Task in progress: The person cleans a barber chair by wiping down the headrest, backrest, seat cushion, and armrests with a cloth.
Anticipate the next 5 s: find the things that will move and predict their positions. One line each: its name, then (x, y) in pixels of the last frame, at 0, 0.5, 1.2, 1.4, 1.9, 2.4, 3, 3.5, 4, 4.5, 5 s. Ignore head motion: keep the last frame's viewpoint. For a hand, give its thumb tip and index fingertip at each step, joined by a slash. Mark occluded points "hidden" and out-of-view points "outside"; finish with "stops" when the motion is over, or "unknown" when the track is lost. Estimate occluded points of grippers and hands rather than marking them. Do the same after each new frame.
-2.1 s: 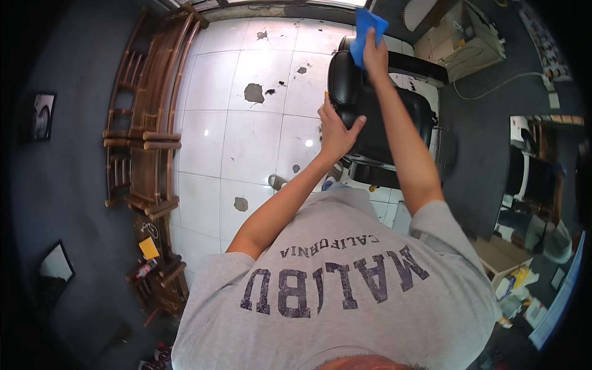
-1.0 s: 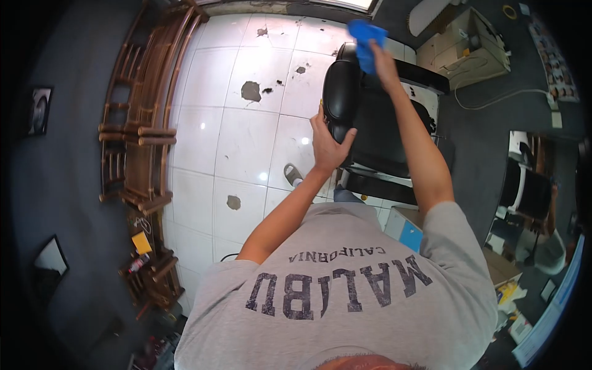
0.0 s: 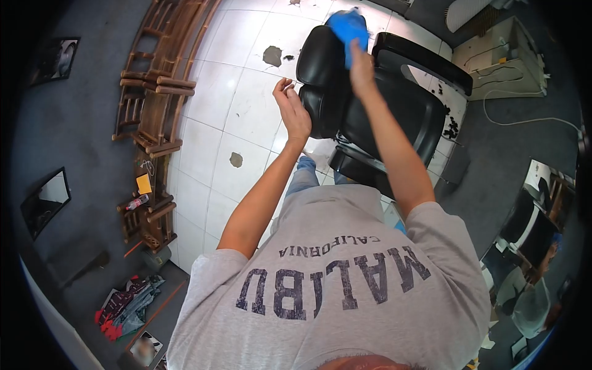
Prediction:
blue cleaning cloth: (350, 31) (331, 83) (331, 79) (319, 107) (383, 68) (347, 87) (362, 32) (445, 90) (441, 62) (384, 47) (461, 75)
left hand: (288, 89)/(287, 79) (280, 91)/(281, 82) (291, 101)/(289, 90) (288, 97)/(288, 89) (320, 79)/(297, 66) (315, 78)/(296, 68) (313, 78)/(297, 69) stops
right hand: (357, 45)/(351, 46) (331, 97)/(329, 89) (332, 106)/(335, 88) (324, 121)/(322, 100) (390, 67)/(378, 66) (340, 99)/(339, 95) (356, 42)/(360, 40) (452, 90)/(443, 91) (423, 52)/(434, 51) (396, 41)/(383, 43) (447, 60)/(460, 66)

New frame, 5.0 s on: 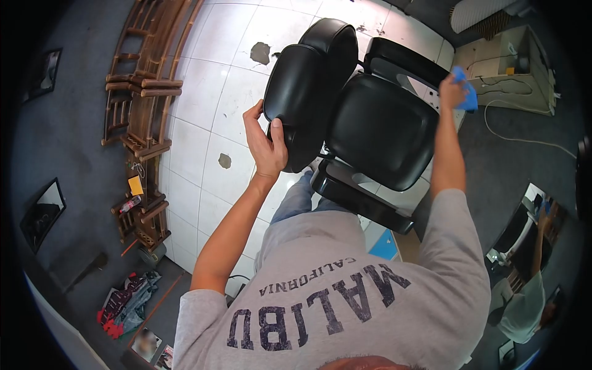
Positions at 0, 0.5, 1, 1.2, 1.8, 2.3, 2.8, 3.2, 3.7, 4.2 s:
blue cleaning cloth: (464, 91) (372, 114) (414, 103) (368, 91) (397, 177) (312, 164) (360, 207) (415, 229) (285, 188) (404, 233)
left hand: (278, 119)/(263, 102) (277, 120)/(263, 103) (276, 120)/(261, 103) (275, 121)/(260, 103) (278, 120)/(262, 102) (285, 119)/(264, 104) (286, 124)/(262, 110) (279, 125)/(261, 112) stops
right hand: (451, 72)/(464, 79) (388, 101)/(377, 105) (400, 93)/(410, 96) (348, 94)/(356, 86) (393, 189)/(393, 182) (308, 171)/(315, 171) (362, 227)/(357, 215) (413, 238)/(417, 234) (280, 195)/(288, 186) (399, 242)/(402, 232)

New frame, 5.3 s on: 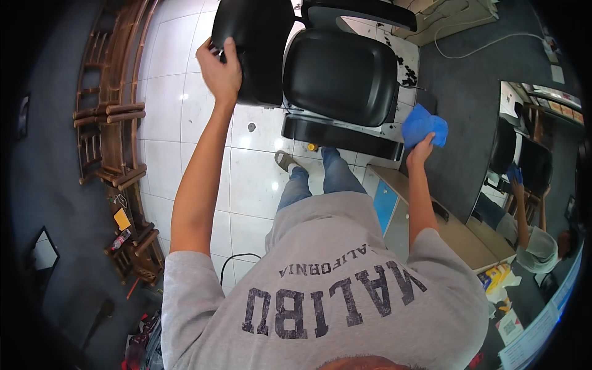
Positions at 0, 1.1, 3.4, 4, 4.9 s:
blue cleaning cloth: (424, 127) (402, 39) (290, 98) hidden hidden
right hand: (433, 132)/(426, 129) (397, 38)/(399, 49) (288, 85)/(281, 87) (270, 59)/(262, 53) (272, 96)/(265, 96)

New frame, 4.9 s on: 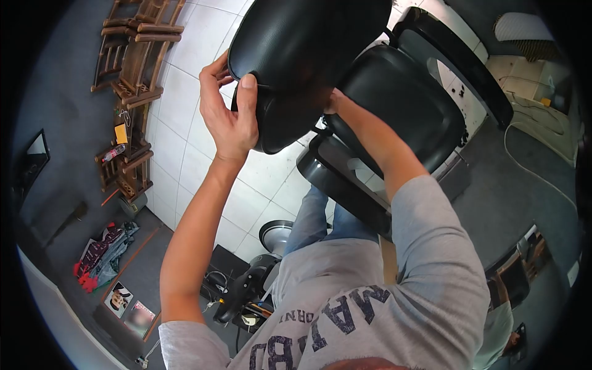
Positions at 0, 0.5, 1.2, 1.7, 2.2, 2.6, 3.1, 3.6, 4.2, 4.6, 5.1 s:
blue cleaning cloth: hidden (451, 81) (436, 11) (345, 93) (385, 33) (339, 109) (328, 113) (346, 42) (250, 97) (358, 131) (256, 129)
left hand: (250, 74)/(230, 52) (251, 74)/(232, 55) (245, 73)/(233, 53) (240, 75)/(233, 54) (239, 76)/(233, 54) (238, 77)/(233, 56) (237, 75)/(232, 53) (225, 78)/(230, 54) (223, 79)/(207, 56) (210, 84)/(208, 59) (210, 81)/(209, 60)
right hand: (310, 103)/(302, 98) (458, 94)/(466, 83) (438, 10)/(433, 10) (352, 77)/(357, 69) (373, 40)/(386, 34) (347, 93)/(342, 87) (330, 110)/(334, 98) (325, 67)/(345, 48) (269, 125)/(261, 102) (363, 127)/(369, 116) (263, 119)/(257, 90)

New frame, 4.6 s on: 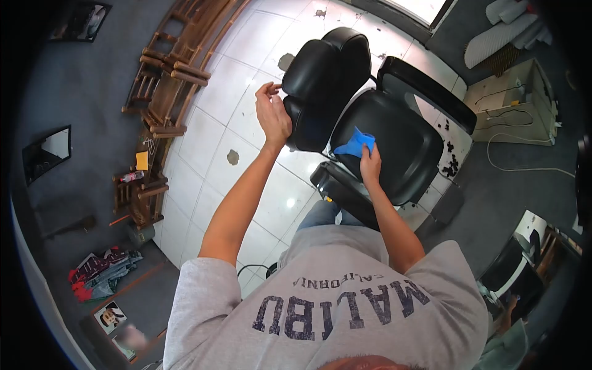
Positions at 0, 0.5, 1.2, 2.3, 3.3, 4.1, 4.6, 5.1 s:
blue cleaning cloth: (355, 143) (296, 123) (353, 154) (316, 51) (345, 26) (344, 145) (376, 78) (334, 139)
right hand: (358, 139)/(362, 134) (300, 117)/(298, 101) (352, 144)/(353, 135) (306, 61)/(308, 48) (350, 30)/(352, 28) (354, 131)/(347, 133) (373, 80)/(368, 83) (337, 138)/(328, 142)

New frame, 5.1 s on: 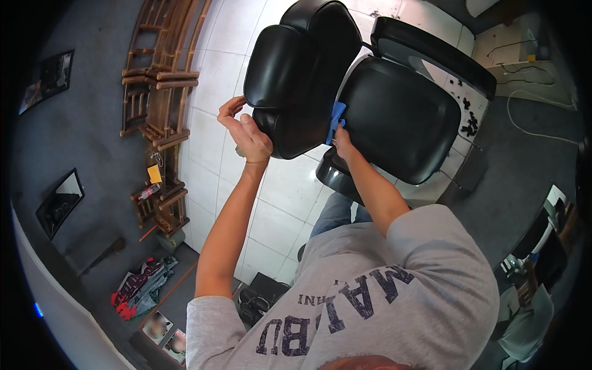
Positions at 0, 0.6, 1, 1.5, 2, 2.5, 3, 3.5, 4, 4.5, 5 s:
blue cleaning cloth: (336, 121) (357, 67) (334, 123) (332, 121) (255, 113) (274, 151) (301, 145) (197, 126) (314, 195) (236, 79) (242, 67)
left hand: (246, 113)/(238, 100) (246, 113)/(238, 99) (245, 112)/(239, 99) (237, 118)/(236, 100) (229, 127)/(239, 120) (284, 226)/(275, 224) (279, 217)/(274, 215) (284, 212)/(278, 210) (281, 190)/(275, 186) (261, 118)/(248, 112) (264, 116)/(255, 110)
right hand: (339, 119)/(331, 125) (351, 67)/(343, 69) (332, 119)/(328, 124) (330, 127)/(330, 120) (261, 151)/(262, 130) (290, 171)/(277, 163) (308, 163)/(307, 150) (211, 144)/(207, 124) (313, 185)/(317, 182) (259, 110)/(232, 93) (255, 73)/(245, 62)

